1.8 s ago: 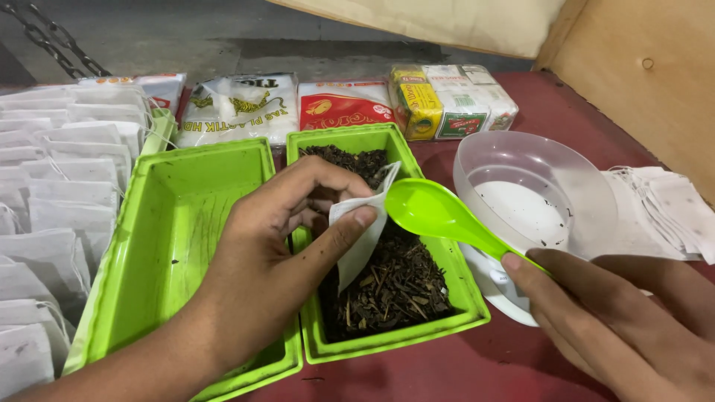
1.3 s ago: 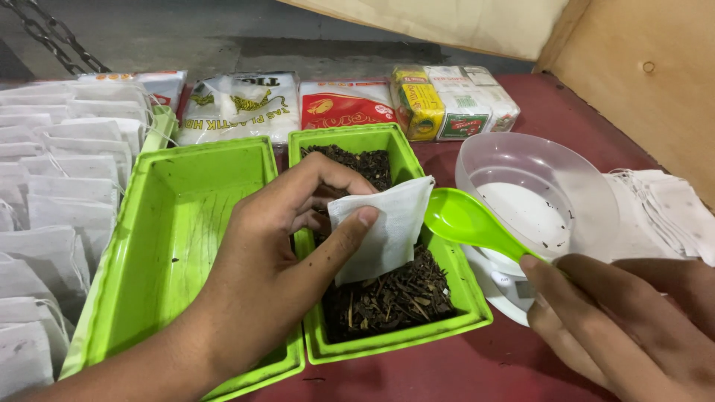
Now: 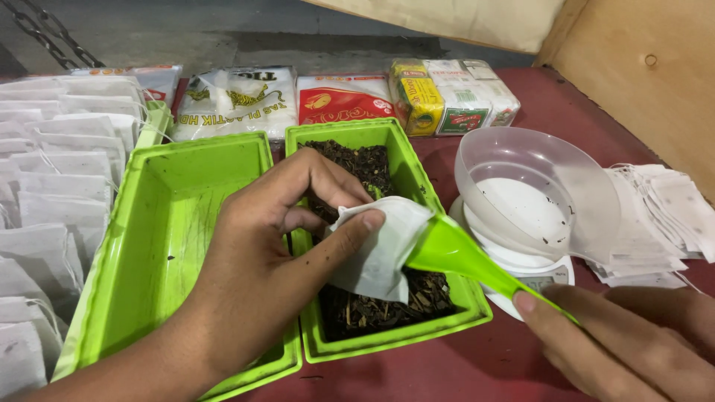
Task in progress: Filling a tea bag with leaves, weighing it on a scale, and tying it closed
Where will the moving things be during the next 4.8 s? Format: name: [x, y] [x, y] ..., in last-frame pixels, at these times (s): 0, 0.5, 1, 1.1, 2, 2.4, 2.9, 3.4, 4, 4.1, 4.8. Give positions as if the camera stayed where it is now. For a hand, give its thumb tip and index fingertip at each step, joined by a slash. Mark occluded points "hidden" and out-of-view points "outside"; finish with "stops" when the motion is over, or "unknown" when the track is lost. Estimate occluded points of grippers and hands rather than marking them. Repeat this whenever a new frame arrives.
white drawstring tea bag: [382, 246] [365, 204] [372, 234] [375, 225] [375, 231] [378, 223] [369, 210] [331, 162] [377, 156] [374, 140] [343, 167]
green plastic spoon: [464, 255] [453, 238] [467, 235] [467, 233] [450, 252] [475, 246] [468, 260] [465, 224] [445, 236] [448, 236] [433, 157]
left hand: [375, 215]/[350, 228] [360, 198]/[332, 217] [370, 204]/[338, 226] [372, 207]/[336, 231] [366, 207]/[345, 217] [362, 202]/[349, 205] [376, 266]/[367, 189] [359, 207]/[353, 171] [365, 205]/[364, 164] [354, 193]/[354, 166] [369, 225]/[339, 129]
right hand: [551, 320]/[525, 299] [547, 304]/[525, 288] [535, 302]/[524, 283] [528, 307]/[522, 276] [531, 328]/[508, 280] [539, 321]/[527, 293] [534, 329]/[533, 307] [533, 326]/[521, 284] [526, 291]/[511, 249] [528, 278]/[521, 252] [486, 179]/[462, 183]

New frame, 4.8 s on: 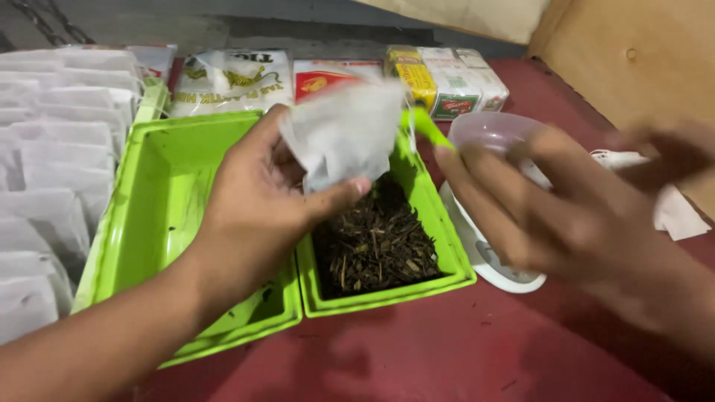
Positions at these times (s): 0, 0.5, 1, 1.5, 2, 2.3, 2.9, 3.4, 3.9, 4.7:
white drawstring tea bag: [344, 136] [313, 124] [321, 126] [321, 126] [325, 126] [324, 121] [322, 120] [323, 120] [323, 123] [363, 146]
green plastic spoon: [427, 127] hidden hidden hidden hidden hidden hidden hidden [406, 159] [441, 107]
left hand: [367, 189]/[340, 101] [351, 174]/[355, 152] [353, 175]/[360, 171] [350, 179]/[349, 172] [350, 188]/[345, 175] [354, 180]/[349, 182] [356, 174]/[357, 169] [360, 176]/[361, 167] [362, 176]/[369, 158] [375, 200]/[377, 155]
right hand: [474, 148]/[453, 152] [390, 111]/[408, 152] [416, 112]/[434, 150] [405, 122]/[416, 157] [411, 123]/[429, 161] [432, 127]/[434, 160] [443, 118]/[439, 149] [416, 111]/[416, 132] [432, 117]/[425, 133] [459, 50]/[457, 74]

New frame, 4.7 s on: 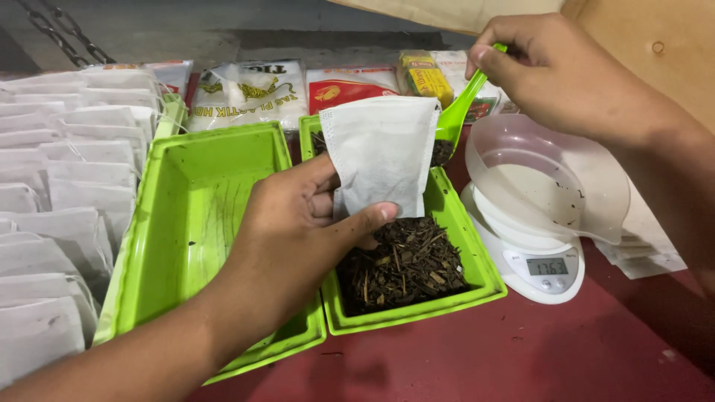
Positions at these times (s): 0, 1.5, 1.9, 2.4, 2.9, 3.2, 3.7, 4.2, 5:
white drawstring tea bag: [380, 156] [406, 190] [401, 186] [395, 180] stops
green plastic spoon: [458, 112] [458, 84] [441, 79] [436, 64] [431, 57] [425, 64] [436, 47] [429, 44] [447, 45]
left hand: [394, 211]/[393, 165] [413, 239]/[421, 204] [415, 231]/[419, 173] [409, 227]/[410, 163] [405, 226]/[405, 159] [408, 226]/[403, 152] [410, 225]/[402, 146] stops
right hand: [475, 54]/[473, 77] outside/[501, 25] outside outside/[538, 1] outside outside/[535, 12] outside outside/[547, 7] outside

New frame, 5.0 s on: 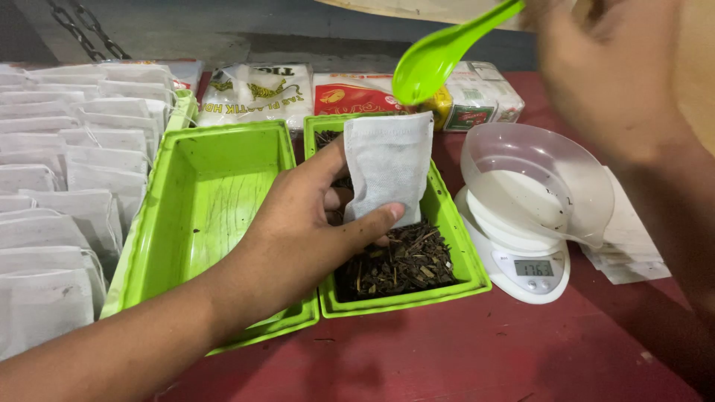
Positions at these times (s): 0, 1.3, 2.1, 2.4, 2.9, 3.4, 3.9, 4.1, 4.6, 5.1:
white drawstring tea bag: [388, 169] [407, 173] [404, 191] [419, 200] [425, 202] stops
green plastic spoon: [444, 53] [402, 144] stops
left hand: [400, 209]/[398, 143] [382, 169]/[386, 185] [386, 169]/[390, 189] [401, 185]/[406, 200] [400, 190]/[419, 187] [399, 185]/[393, 180] [398, 192]/[381, 198] [401, 194]/[381, 196] [401, 193]/[386, 197] [397, 199]/[388, 176]
right hand: outside/[517, 7] [432, 148]/[436, 155] [498, 143]/[501, 143] [528, 180]/[529, 176] [548, 171]/[557, 186] [555, 172]/[557, 193] [553, 171]/[568, 187] [558, 169]/[561, 185] [556, 168]/[558, 180] [561, 173]/[571, 184]

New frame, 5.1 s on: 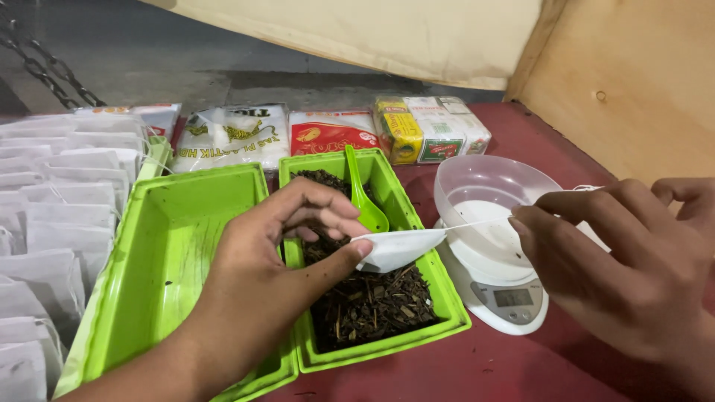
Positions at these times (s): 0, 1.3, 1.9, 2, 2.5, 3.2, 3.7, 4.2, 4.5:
white drawstring tea bag: [398, 249] [407, 259] [412, 280] [409, 271] [395, 265] [386, 257] [367, 262] [360, 257] [351, 271]
left hand: [367, 247]/[356, 225] [381, 259]/[396, 251] [390, 274]/[394, 272] [384, 267]/[391, 264] [400, 272]/[393, 262] [379, 252]/[367, 237] [395, 264]/[391, 254] [385, 257]/[375, 254] [389, 269]/[362, 272]
right hand: [523, 212]/[533, 223] [545, 215]/[550, 216] [521, 219]/[533, 233] [523, 219]/[535, 235] [509, 227]/[527, 244] [520, 235]/[531, 240] [515, 242]/[523, 242] [516, 248]/[524, 245] [515, 246]/[528, 247]

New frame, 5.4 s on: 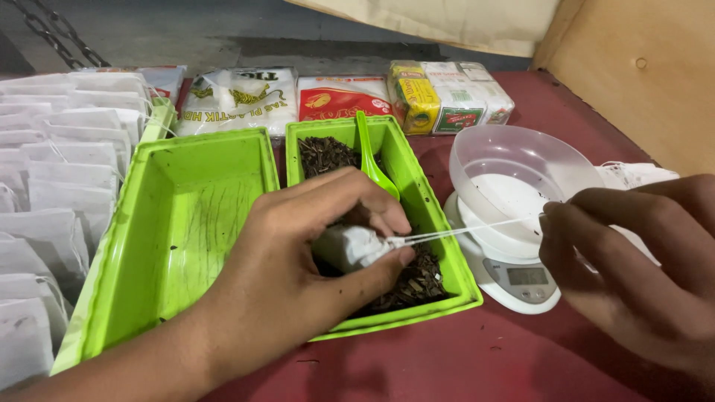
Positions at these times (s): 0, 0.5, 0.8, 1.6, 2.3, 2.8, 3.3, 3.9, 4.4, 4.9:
white drawstring tea bag: [353, 247] [346, 224] [352, 237] [403, 295] [390, 274] [409, 249] [395, 237] [373, 233] [467, 181] [462, 135]
left hand: [411, 252]/[397, 240] [393, 221]/[377, 196] [409, 232]/[404, 233] [429, 289]/[434, 281] [439, 286]/[432, 277] [419, 279]/[433, 223] [402, 278]/[396, 251] [385, 275]/[387, 222] [396, 245]/[399, 188] [373, 216]/[376, 198]
right hand: [548, 219]/[552, 217] [545, 208]/[560, 217] [554, 196]/[567, 219] [433, 299]/[445, 277] [524, 229]/[497, 248] [556, 176]/[553, 191] [492, 113]/[505, 151] [446, 83]/[477, 106] outside outside

